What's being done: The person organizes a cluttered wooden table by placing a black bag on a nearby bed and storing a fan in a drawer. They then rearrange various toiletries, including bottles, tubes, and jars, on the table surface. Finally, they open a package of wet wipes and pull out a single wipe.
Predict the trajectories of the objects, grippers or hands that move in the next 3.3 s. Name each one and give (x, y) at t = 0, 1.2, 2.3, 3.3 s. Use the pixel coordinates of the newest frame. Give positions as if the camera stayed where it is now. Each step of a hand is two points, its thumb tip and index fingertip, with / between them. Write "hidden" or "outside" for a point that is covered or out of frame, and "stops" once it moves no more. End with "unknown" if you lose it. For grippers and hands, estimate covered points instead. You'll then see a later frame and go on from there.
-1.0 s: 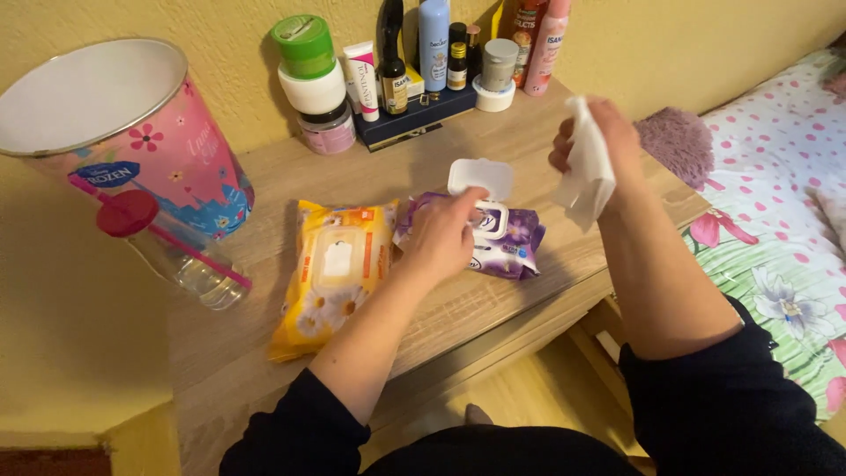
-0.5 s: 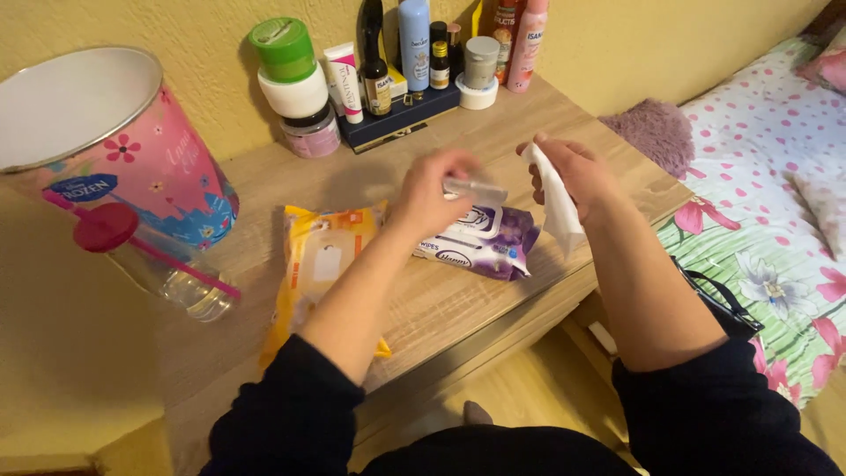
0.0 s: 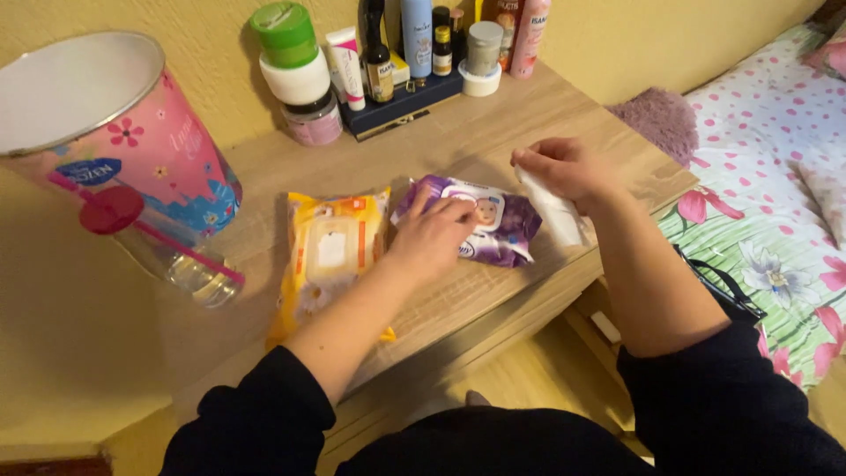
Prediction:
white wet wipe: (553, 209) (446, 213) (533, 155) (634, 155)
left hand: (458, 243)/(477, 222) (419, 178)/(419, 185) (454, 97)/(440, 109) (485, 178)/(464, 184)
right hand: (513, 158)/(523, 165) (470, 192)/(477, 199) (597, 143)/(597, 143) (636, 147)/(616, 137)

